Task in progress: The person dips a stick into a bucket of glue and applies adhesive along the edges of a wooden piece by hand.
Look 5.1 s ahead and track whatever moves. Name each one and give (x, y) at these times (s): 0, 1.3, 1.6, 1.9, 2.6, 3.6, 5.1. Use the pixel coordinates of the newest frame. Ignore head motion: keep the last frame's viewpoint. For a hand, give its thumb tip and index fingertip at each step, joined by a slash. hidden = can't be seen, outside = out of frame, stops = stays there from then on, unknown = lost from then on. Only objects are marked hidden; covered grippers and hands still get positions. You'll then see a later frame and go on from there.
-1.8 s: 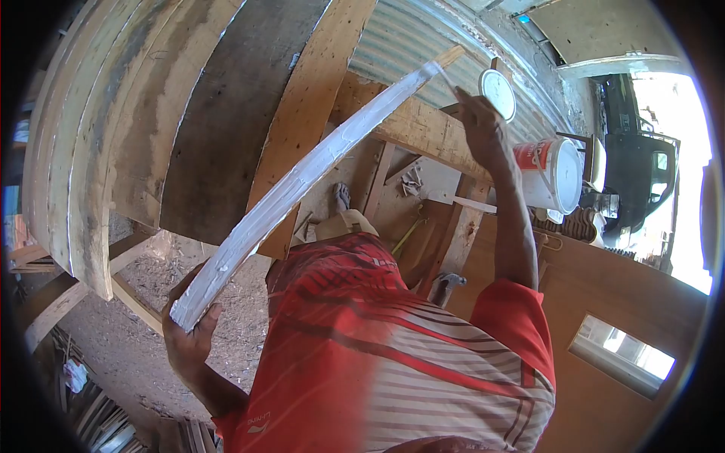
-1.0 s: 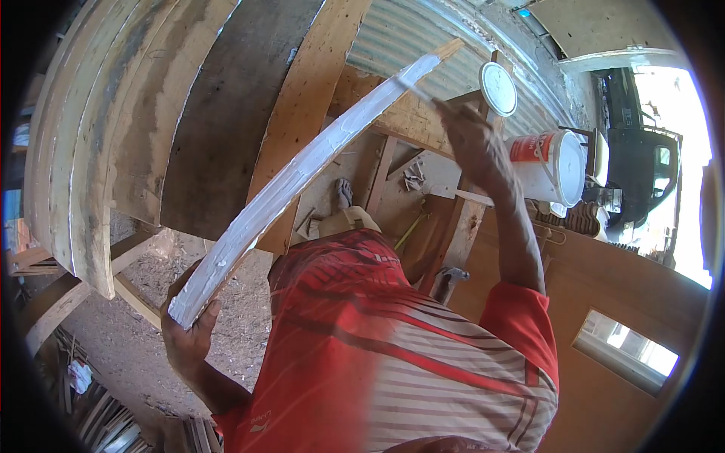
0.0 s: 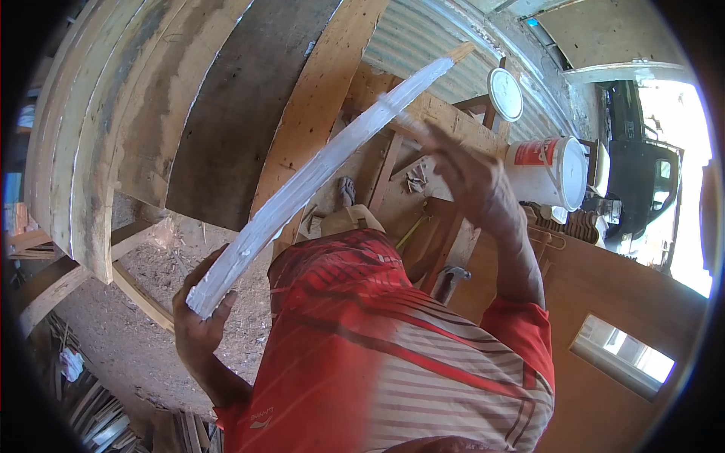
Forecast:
curved wooden plank: (309, 177) (325, 125) (310, 135) (312, 132) (308, 133) (311, 151) (315, 149)
glue applicator stick: (413, 125) (576, 169) (569, 171) (561, 172) (564, 131) (478, 69) (460, 76)
left hand: (232, 295)/(212, 257) (193, 300)/(178, 277) (191, 307)/(176, 287) (195, 301)/(180, 279) (190, 291)/(169, 266) (196, 307)/(173, 282) (198, 307)/(177, 285)
right hand: (441, 162)/(431, 134) (578, 172)/(578, 176) (547, 178)/(544, 169) (560, 177)/(555, 179) (568, 154)/(561, 143) (488, 82)/(481, 70) (476, 94)/(467, 80)

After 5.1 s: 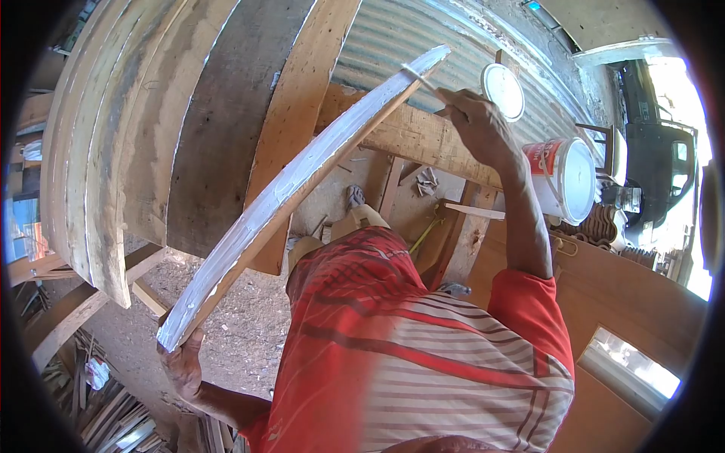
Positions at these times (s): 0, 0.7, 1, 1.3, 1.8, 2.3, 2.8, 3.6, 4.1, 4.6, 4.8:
curved wooden plank: (289, 185) (294, 181) (307, 197) (313, 213) (311, 202) (308, 192) (304, 178) (299, 176) stops
glue applicator stick: (432, 88) (434, 86) (444, 84) (459, 114) (481, 88) (472, 70) (475, 70) (469, 75) (474, 58) (447, 69) (470, 61)
left hand: (195, 335)/(175, 318) (198, 339)/(180, 320) (193, 359)/(180, 313) (191, 369)/(179, 317) (208, 353)/(191, 322) (211, 340)/(187, 309) (207, 354)/(181, 313) (201, 327)/(187, 313) stops
right hand: (452, 107)/(441, 91) (457, 108)/(446, 88) (474, 116)/(457, 91) (479, 116)/(479, 114) (493, 113)/(487, 100) (480, 81)/(473, 69) (484, 91)/(480, 74) (478, 98)/(472, 79) (485, 79)/(479, 61) (471, 82)/(460, 68) (484, 78)/(476, 65)

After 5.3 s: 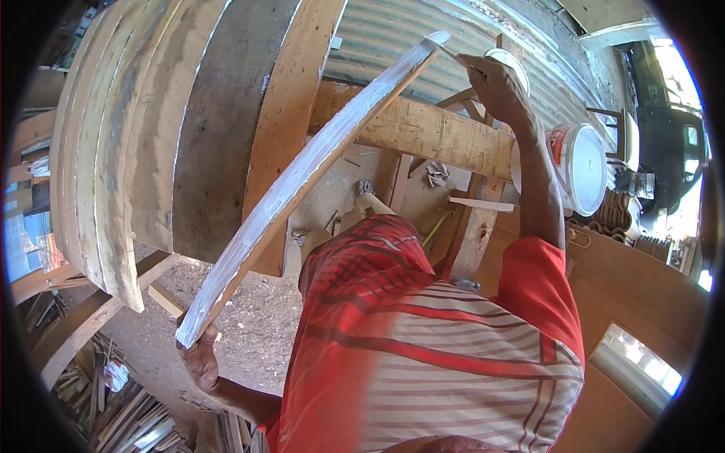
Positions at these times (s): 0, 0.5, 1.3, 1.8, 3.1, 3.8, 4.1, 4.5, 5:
curved wooden plank: (294, 179) (294, 181) (289, 186) (292, 181) (286, 187) (280, 206) (273, 222) (275, 253) (280, 281)
glue applicator stick: (452, 54) (457, 54) (405, 92) (452, 56) (428, 47) (401, 93) (392, 131) (369, 188) (378, 211)
left hand: (209, 327)/(195, 317) (212, 329)/(198, 318) (207, 336)/(192, 317) (207, 333)/(196, 320) (204, 336)/(192, 320) (210, 337)/(194, 323) (221, 338)/(203, 320) (244, 354)/(236, 334) (249, 381)/(232, 349)
right hand: (475, 67)/(463, 54) (472, 69)/(462, 53) (434, 110)/(421, 93) (463, 69)/(452, 54) (450, 70)/(435, 49) (434, 112)/(419, 94) (404, 166)/(398, 141) (353, 194)/(344, 191) (361, 211)/(346, 189)

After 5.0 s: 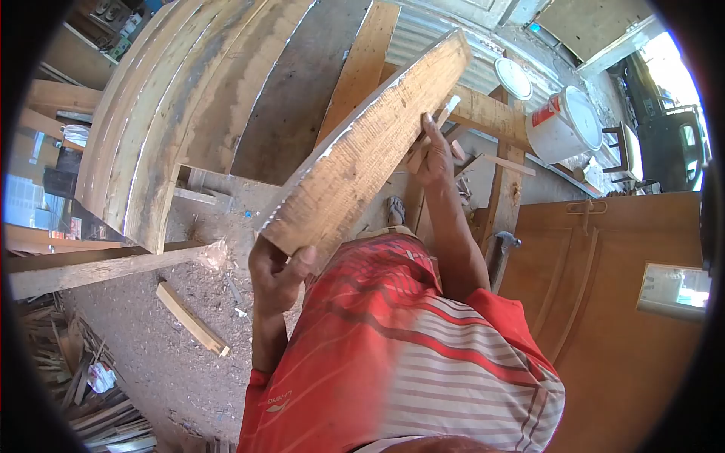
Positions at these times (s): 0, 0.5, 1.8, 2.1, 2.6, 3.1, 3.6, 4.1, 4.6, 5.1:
curved wooden plank: (368, 145) (406, 154) (342, 275) (328, 212) (339, 172) (327, 171) (324, 163) (322, 141) (317, 169) (327, 182)
glue applicator stick: (439, 121) (501, 121) (474, 149) (571, 116) (585, 116) (591, 121) (598, 127) (604, 133) (534, 127) (484, 121)
left hand: (310, 250)/(297, 214) (367, 285)/(292, 219) (294, 392)/(245, 363) (227, 353)/(193, 323) (182, 327)/(159, 305) (155, 340)/(137, 316) (146, 344)/(128, 312) (157, 310)/(145, 289) (190, 329)/(164, 298) (206, 346)/(180, 318)
right hand: (428, 117)/(414, 109) (487, 109)/(478, 103) (452, 153)/(448, 167) (570, 130)/(562, 122) (593, 119)/(592, 120) (567, 124)/(569, 129) (571, 122)/(572, 123) (612, 143)/(609, 148) (540, 149)/(535, 135) (496, 138)/(488, 118)

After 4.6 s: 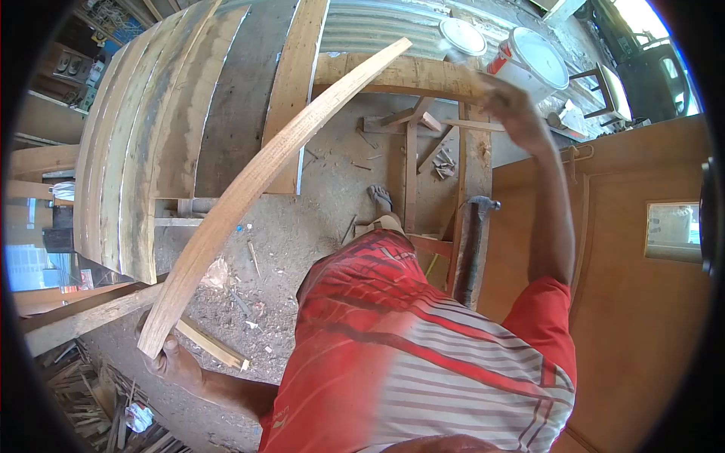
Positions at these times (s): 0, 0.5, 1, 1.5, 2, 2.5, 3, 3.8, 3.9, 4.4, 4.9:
curved wooden plank: (255, 176) (266, 185) (265, 187) (265, 180) (270, 159) (270, 156) (268, 161) (240, 183) (225, 207) (194, 282) (187, 316)
glue applicator stick: (476, 77) (415, 84) (407, 78) (431, 58) (541, 27) hidden hidden (546, 62) (507, 76) (256, 281) (247, 305)
left hand: (168, 341)/(147, 318) (183, 354)/(161, 333) (179, 352)/(158, 334) (168, 349)/(155, 330) (148, 335)/(140, 318) (131, 343)/(122, 324) (131, 345)/(120, 328) (153, 335)/(151, 327) (163, 329)/(152, 320) (190, 340)/(155, 327) (197, 351)/(161, 338)
right hand: (487, 99)/(480, 85) (432, 98)/(419, 81) (429, 94)/(412, 74) (441, 66)/(432, 50) (550, 42)/(548, 33) (528, 72)/(531, 70) (522, 68)/(528, 71) (550, 73)/(545, 66) (513, 89)/(504, 75) (310, 300)/(260, 286) (301, 331)/(255, 312)

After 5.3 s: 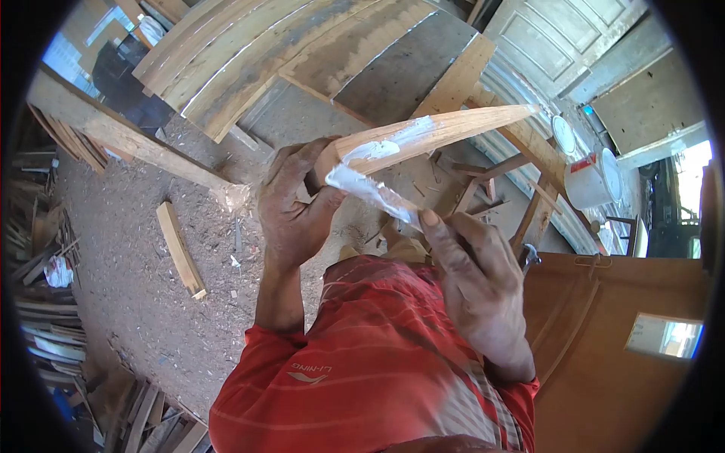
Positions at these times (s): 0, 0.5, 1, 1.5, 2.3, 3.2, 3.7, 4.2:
curved wooden plank: (408, 137) (424, 121) (429, 101) (423, 91) (407, 89) (424, 72) (393, 68) (424, 76)
glue applicator stick: (408, 212) (440, 161) (595, 211) (607, 215) (619, 220) (516, 278) (463, 207) (614, 223)
claw hammer: (529, 256) (529, 256) (529, 256) (529, 256) (529, 256) (520, 286) (454, 234) (459, 151)
left hand: (354, 180)/(331, 138) (321, 158)/(305, 136) (273, 110)/(255, 100) (263, 65)/(248, 52) (255, 55)/(240, 42) (293, 55)/(273, 42) (280, 60)/(263, 49) (274, 49)/(254, 41)
right hand: (451, 252)/(429, 215) (474, 210)/(470, 171) (592, 212)/(591, 214) (545, 200)/(547, 191) (608, 215)/(605, 222) (509, 286)/(519, 286) (447, 218)/(451, 225) (601, 207)/(592, 211)

